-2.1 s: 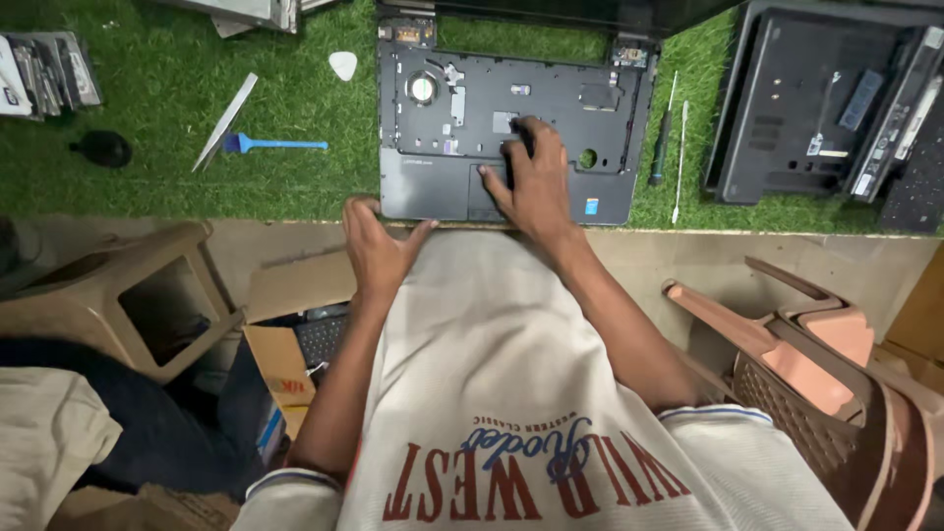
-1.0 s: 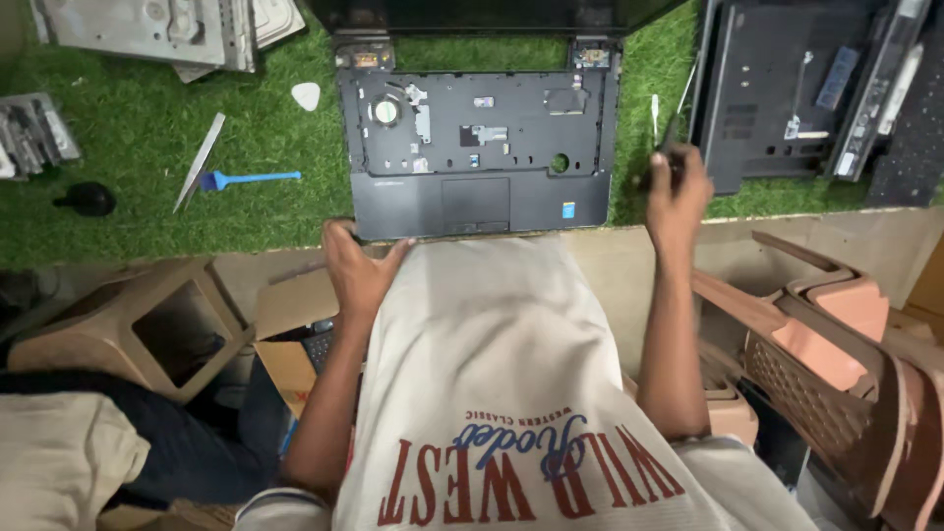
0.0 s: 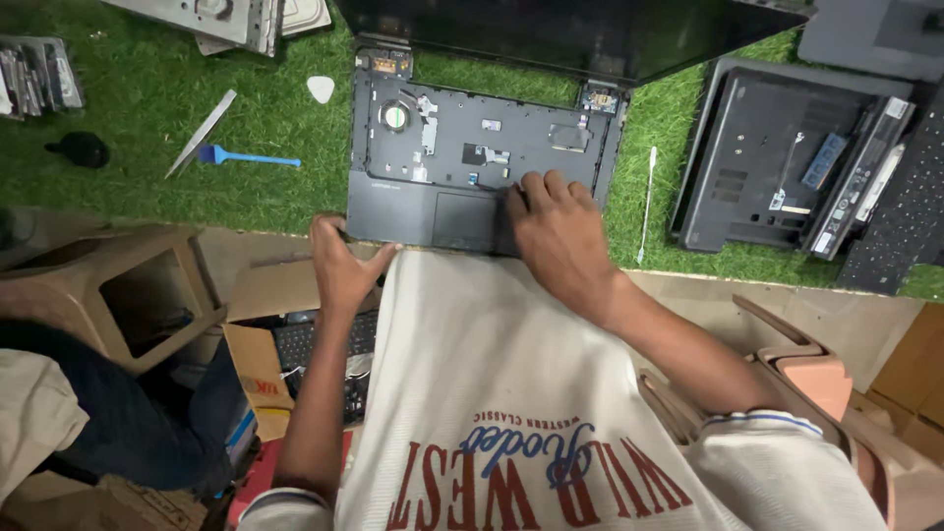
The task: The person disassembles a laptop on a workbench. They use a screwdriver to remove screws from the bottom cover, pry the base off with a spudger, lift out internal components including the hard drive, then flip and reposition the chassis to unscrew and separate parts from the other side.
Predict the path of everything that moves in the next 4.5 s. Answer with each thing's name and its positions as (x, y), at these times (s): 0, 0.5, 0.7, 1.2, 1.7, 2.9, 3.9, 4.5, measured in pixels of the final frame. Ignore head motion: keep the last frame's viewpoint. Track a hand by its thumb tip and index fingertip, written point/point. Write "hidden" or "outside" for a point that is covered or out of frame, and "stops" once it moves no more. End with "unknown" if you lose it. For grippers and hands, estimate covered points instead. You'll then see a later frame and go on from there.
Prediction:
black-handled screwdriver: (510, 190) (510, 182) (522, 181) (547, 179) (551, 180) (596, 178) (640, 182) (622, 199)
left hand: (396, 246)/(344, 227) (409, 240)/(359, 220) (415, 237)/(363, 217) (450, 222)/(437, 194) (492, 201)/(490, 169) (490, 196)/(491, 183) (454, 157)/(449, 135) (385, 162)/(352, 123)
right hand: (530, 221)/(522, 205) (530, 216)/(529, 203) (543, 208)/(536, 186) (577, 201)/(561, 173) (583, 197)/(563, 171) (626, 192)/(620, 176) (631, 192)/(648, 202) (483, 148)/(507, 137)

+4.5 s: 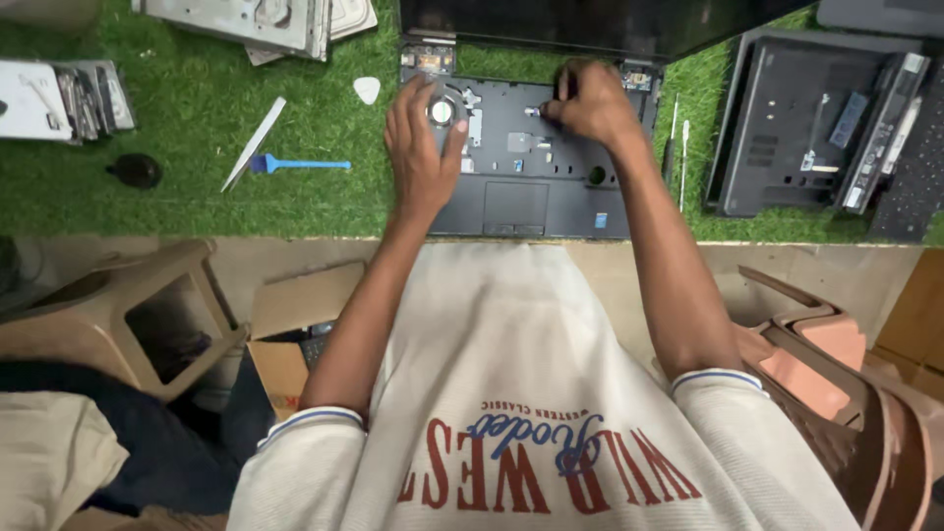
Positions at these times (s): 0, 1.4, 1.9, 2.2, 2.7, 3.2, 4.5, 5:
black-handled screwdriver: (670, 153) (670, 153) (658, 164) (569, 160) (557, 158) (561, 156) (583, 137) (599, 156)
left hand: (463, 124)/(432, 85) (524, 137)/(532, 109) (527, 134)/(533, 108) (531, 133)/(538, 105) (532, 129)/(540, 102) (537, 129)/(549, 104) (535, 105)/(548, 78) (536, 109)/(566, 86)
right hand: (545, 110)/(569, 98) (689, 189)/(700, 183) (673, 187)/(682, 178) (593, 182)/(598, 174) (573, 186)/(578, 185) (576, 191)/(584, 185) (616, 173)/(610, 142) (616, 184)/(626, 168)

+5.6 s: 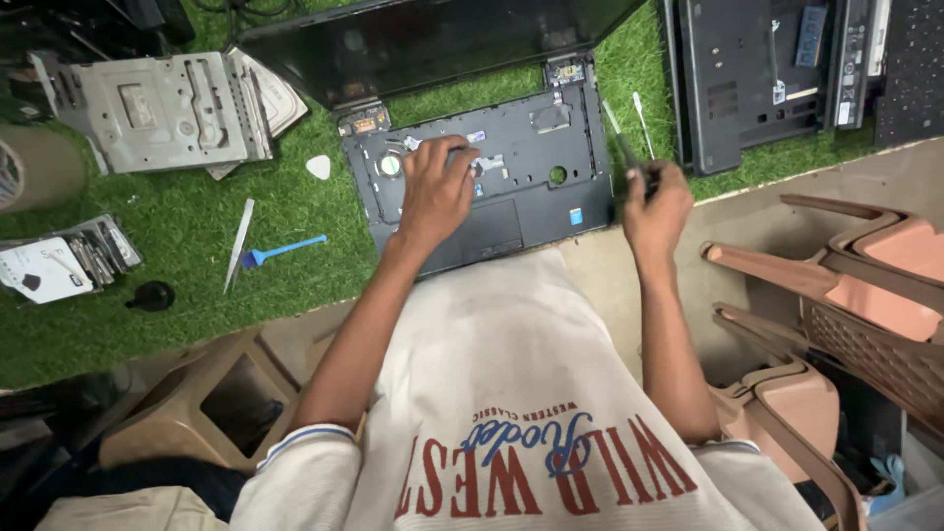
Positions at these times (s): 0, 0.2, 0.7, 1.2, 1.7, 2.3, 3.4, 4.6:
black-handled screwdriver: (628, 152) (626, 139) (640, 122) (672, 121) (652, 135) (652, 135) (652, 135) (604, 216)
left hand: (470, 178)/(476, 155) (473, 175)/(476, 153) (481, 155)/(487, 127) (517, 152)/(524, 123) (514, 175)/(522, 149) (514, 184)/(524, 182) (514, 265)/(509, 212) (522, 267)/(526, 199)
right hand: (634, 171)/(647, 165) (629, 160)/(639, 161) (634, 147)/(650, 142) (663, 145)/(687, 139) (584, 154)/(585, 143) (603, 149)/(606, 138) (622, 195)/(628, 191) (618, 234)/(619, 223)

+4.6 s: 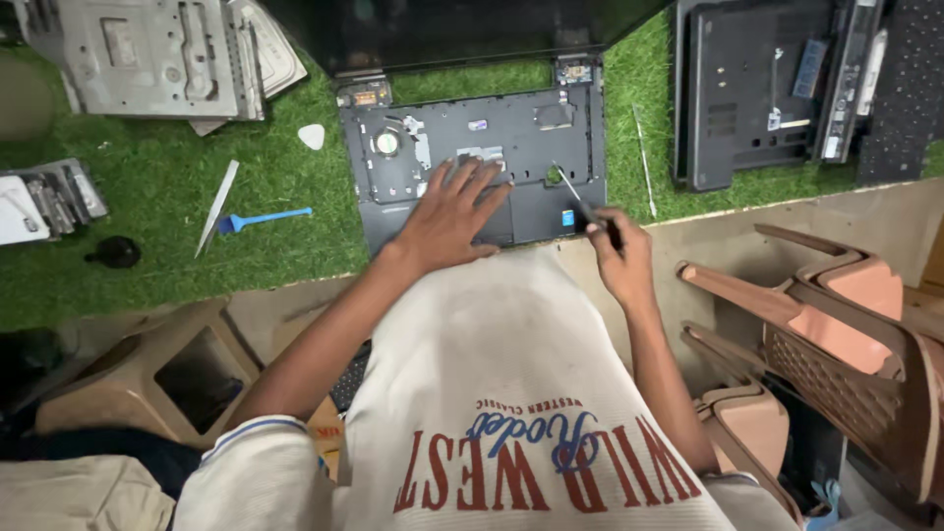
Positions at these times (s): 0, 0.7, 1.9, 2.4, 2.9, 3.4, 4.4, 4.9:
black Dell laptop: (475, 133) (474, 140) (475, 115) (476, 113) (476, 114) (474, 114) (474, 99) (473, 88)
black-handled screwdriver: (584, 208) (579, 286) (583, 226) (584, 221) (581, 223) (577, 224) (593, 199) (643, 218)
left hand: (495, 251)/(506, 179) (490, 267)/(528, 196) (475, 243)/(500, 157) (427, 270)/(468, 174) (429, 262)/(471, 179) (433, 263)/(471, 215) (430, 229)/(443, 211) (411, 189)/(441, 172)
right hand: (596, 228)/(598, 217) (561, 279)/(565, 268) (546, 234)/(555, 250) (548, 232)/(557, 249) (545, 232)/(552, 247) (543, 234)/(542, 243) (566, 211)/(561, 225) (643, 241)/(671, 229)

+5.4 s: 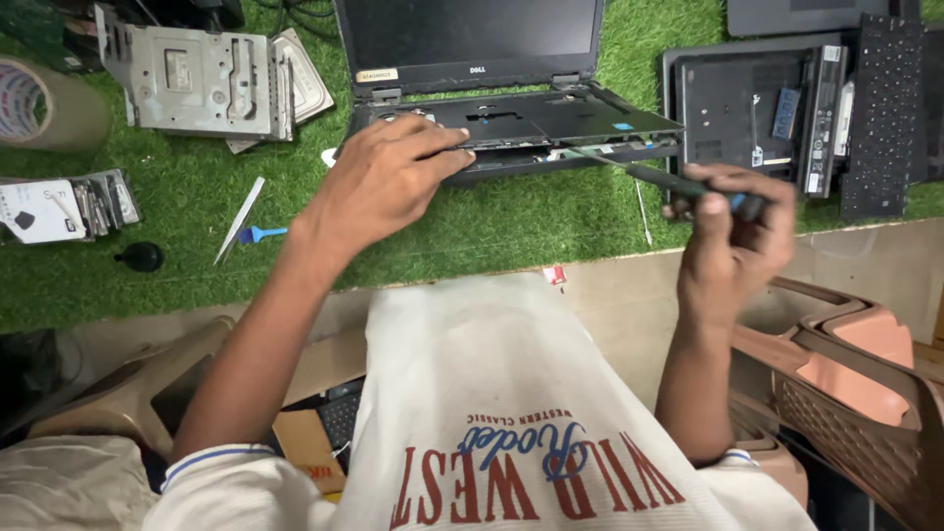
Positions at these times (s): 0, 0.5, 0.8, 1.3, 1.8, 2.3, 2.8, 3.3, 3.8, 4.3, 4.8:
black Dell laptop: (490, 99) (491, 101) (491, 101) (491, 106) (492, 112) (486, 147) (488, 166) stops
black-handled screwdriver: (661, 177) (603, 156) (593, 157) (593, 177) (604, 229) (610, 160) (560, 154) (499, 102) (504, 171) (531, 124) (502, 94)
left hand: (437, 174)/(464, 156) (438, 171)/(465, 154) (426, 177)/(467, 158) (423, 186)/(468, 167) (440, 213)/(463, 189) (452, 256)/(468, 236) (450, 255)/(461, 243) (444, 258)/(457, 241) (447, 252)/(451, 239) stops
right hand: (714, 191)/(726, 186) (618, 159)/(627, 151) (613, 166)/(623, 159) (603, 191)/(615, 186) (621, 256)/(642, 248) (613, 162)/(645, 156) (565, 158)/(586, 149) (503, 117)/(508, 93) (513, 223)/(500, 195) (541, 119)/(548, 109) (491, 100)/(503, 82)

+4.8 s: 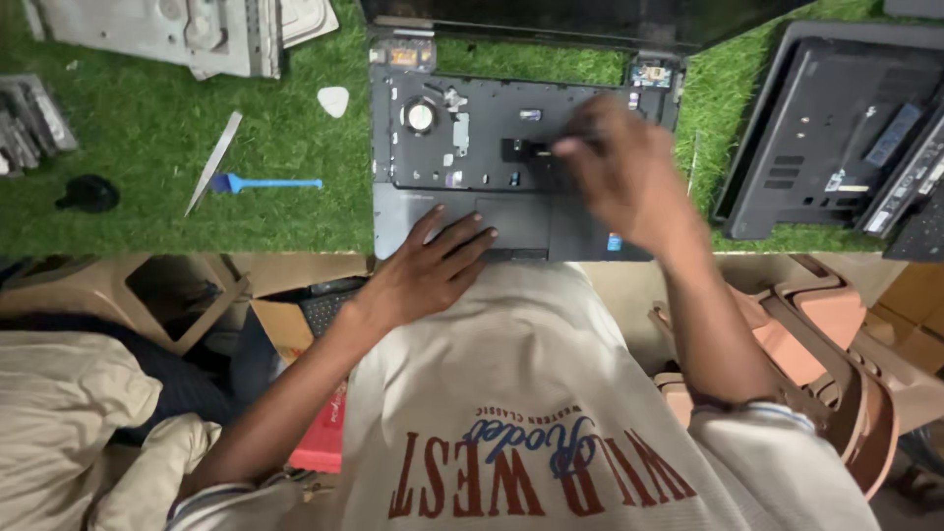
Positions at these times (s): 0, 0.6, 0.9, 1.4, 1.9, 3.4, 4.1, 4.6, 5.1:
black Dell laptop: (524, 130) (524, 130) (524, 130) (524, 130) (524, 130) (519, 132) (536, 111) (543, 82) (545, 82)
black-handled screwdriver: (575, 143) (624, 187) (583, 189) (584, 229) (563, 259) (512, 256) (616, 256) (562, 240) (564, 240)
left hand: (466, 276)/(478, 259) (467, 283)/(481, 269) (472, 283)/(480, 270) (457, 287)/(464, 271) (432, 299)/(442, 284) (434, 290)/(469, 221) (439, 281)/(365, 212) (428, 232)/(322, 169) (422, 228)/(350, 215)
right hand: (560, 148)/(581, 126) (666, 166)/(665, 164) (626, 167)/(626, 162) (621, 213)/(621, 209) (594, 241)/(592, 238) (505, 272)/(520, 255) (524, 292)/(520, 267) (556, 238)/(550, 232) (562, 241)/(553, 229)

